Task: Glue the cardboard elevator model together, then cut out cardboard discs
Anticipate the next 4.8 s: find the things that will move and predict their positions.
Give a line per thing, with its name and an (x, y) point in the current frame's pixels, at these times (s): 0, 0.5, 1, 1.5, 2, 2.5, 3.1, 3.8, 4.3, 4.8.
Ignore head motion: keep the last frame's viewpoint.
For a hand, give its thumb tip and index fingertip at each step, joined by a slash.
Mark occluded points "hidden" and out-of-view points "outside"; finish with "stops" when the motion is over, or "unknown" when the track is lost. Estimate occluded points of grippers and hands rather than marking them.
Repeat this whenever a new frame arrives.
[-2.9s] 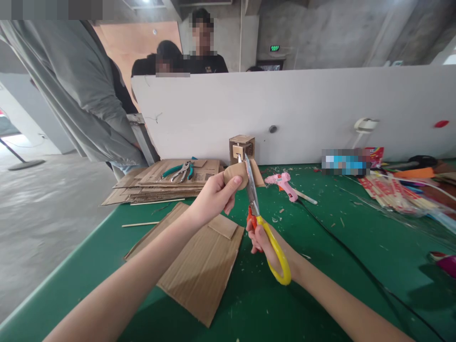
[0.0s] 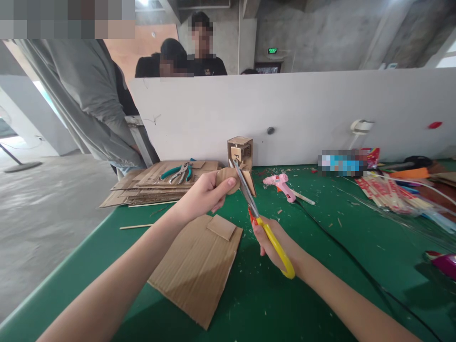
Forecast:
cardboard offcut with round cutout: (249, 183) (249, 190) (246, 191) (247, 193) (252, 190) (249, 168) (248, 167) (244, 166) (249, 163) (247, 162)
left hand: (238, 179)/(219, 198) (239, 187)/(216, 207) (236, 188)/(217, 203) (235, 192)/(219, 202) (242, 191)/(228, 200) (242, 182)/(231, 194) (239, 184)/(226, 197) (234, 188)/(219, 199) (244, 180)/(233, 193) (240, 182)/(227, 195)

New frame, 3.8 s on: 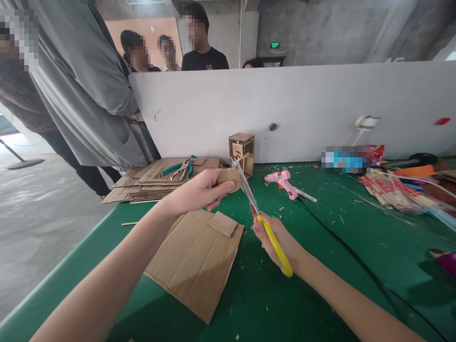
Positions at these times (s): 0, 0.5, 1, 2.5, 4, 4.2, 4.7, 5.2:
cardboard offcut with round cutout: (247, 162) (252, 158) (250, 158) (240, 164) (258, 163) (257, 164) (258, 165) (263, 171)
left hand: (236, 185)/(221, 196) (247, 176)/(235, 189) (243, 178)/(229, 191) (233, 192)/(209, 203) (241, 175)/(234, 187) (240, 175)/(234, 188) (237, 178)/(229, 191) (239, 182)/(232, 194)
right hand: (250, 220)/(256, 231) (253, 220)/(254, 229) (252, 219)/(255, 229) (245, 226)/(255, 232) (255, 213)/(260, 228) stops

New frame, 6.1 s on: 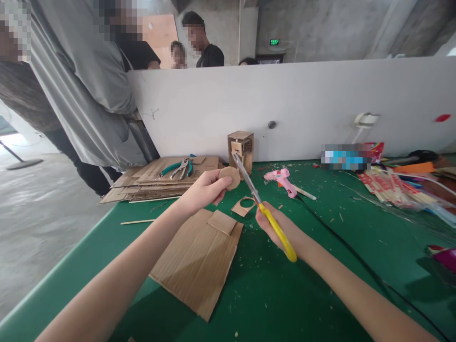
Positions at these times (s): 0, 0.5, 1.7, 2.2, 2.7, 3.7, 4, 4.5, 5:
scissors with yellow and red handles: (260, 204) (259, 207) (258, 209) (258, 209) (263, 203) (281, 203) (280, 204) (284, 204) (284, 204)
small cardboard disc: (229, 178) (228, 175) (232, 180) (230, 180) (230, 194) (216, 205) stops
cardboard offcut with round cutout: (242, 207) (242, 207) (242, 207) (242, 207) (242, 207) (312, 272) (356, 319) (213, 216) (183, 200)
small cardboard square: (222, 222) (222, 222) (222, 222) (222, 222) (222, 222) (222, 222) (222, 222) (222, 222) (254, 230)
left hand: (232, 178)/(224, 190) (231, 175)/(224, 186) (234, 180)/(225, 191) (232, 180)/(224, 191) (231, 198)/(220, 204) (301, 292)/(298, 267) outside/(364, 331) (214, 220)/(215, 224) (192, 202)/(183, 193)
right hand: (253, 212)/(258, 219) (251, 216)/(257, 222) (252, 214)/(258, 227) (251, 214)/(261, 227) (255, 207)/(268, 223) (285, 210)/(290, 209) (289, 205)/(290, 204) (244, 234)/(239, 217) (256, 223)/(246, 212)

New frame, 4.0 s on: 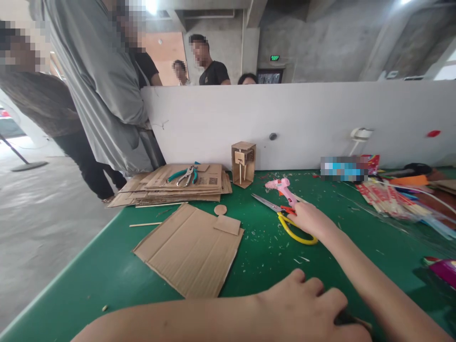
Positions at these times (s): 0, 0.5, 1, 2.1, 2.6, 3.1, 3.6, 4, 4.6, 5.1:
scissors with yellow and red handles: (281, 212) (285, 212) (285, 212) (281, 211) (280, 206) (267, 216) (266, 217) stops
cardboard offcut with round cutout: (353, 321) (218, 222) (191, 206) (126, 220) stops
small cardboard square: (227, 225) (227, 225) (259, 234) (240, 207) (234, 196) (237, 178) (240, 178) (242, 179) (246, 183) (246, 186)
left hand: outside/(360, 333) (219, 226)/(219, 229) (199, 208)/(190, 199) (244, 211)/(239, 213) (239, 201)/(236, 205) (239, 184)/(236, 191) (244, 186)/(238, 192) (244, 187)/(238, 195) (249, 191)/(242, 199) (248, 193)/(239, 201)
right hand: (290, 213)/(291, 212) (247, 240)/(243, 223) (259, 229)/(249, 218) (292, 221)/(290, 220) (272, 211)/(277, 219) (265, 222)/(260, 233) (265, 225)/(258, 233) (263, 226)/(259, 235) (261, 224)/(267, 238) (263, 227)/(267, 240)

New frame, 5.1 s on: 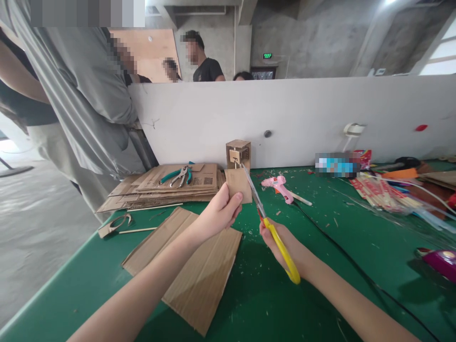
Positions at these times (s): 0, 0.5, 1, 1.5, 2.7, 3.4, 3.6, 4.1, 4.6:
left hand: (243, 193)/(234, 201) (242, 194)/(231, 202) (240, 196)/(231, 202) (240, 198)/(231, 204) (239, 194)/(225, 206) (240, 188)/(229, 203) (241, 189)/(229, 204) (240, 196)/(226, 209) (243, 195)/(229, 208)
right hand: (259, 227)/(264, 240) (261, 227)/(259, 239) (262, 228)/(263, 242) (259, 227)/(267, 244) (265, 233)/(263, 244) (269, 236)/(252, 237) (267, 237)/(252, 237) (260, 235)/(268, 247) (260, 233)/(266, 246)

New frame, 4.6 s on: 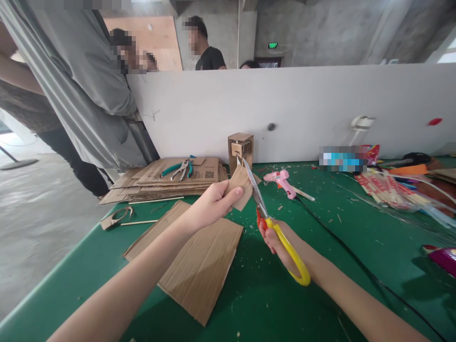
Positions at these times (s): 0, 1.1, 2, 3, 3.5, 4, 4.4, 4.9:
scissors with yellow and red handles: (266, 219) (263, 213) (257, 202) stops
small cardboard square: (239, 187) (238, 179) (234, 169) stops
left hand: (245, 188)/(231, 201) (247, 178)/(243, 183) (247, 172)/(243, 177) (248, 167)/(241, 180) (248, 169)/(243, 182) (244, 167)/(240, 180) (242, 167)/(239, 180) (247, 167)/(241, 179)
right hand: (262, 227)/(267, 241) (258, 218)/(259, 231) (251, 206)/(254, 219) (252, 207)/(251, 218) (253, 206)/(251, 218) (256, 209)/(245, 216) (252, 209)/(245, 215) (251, 209)/(253, 218)

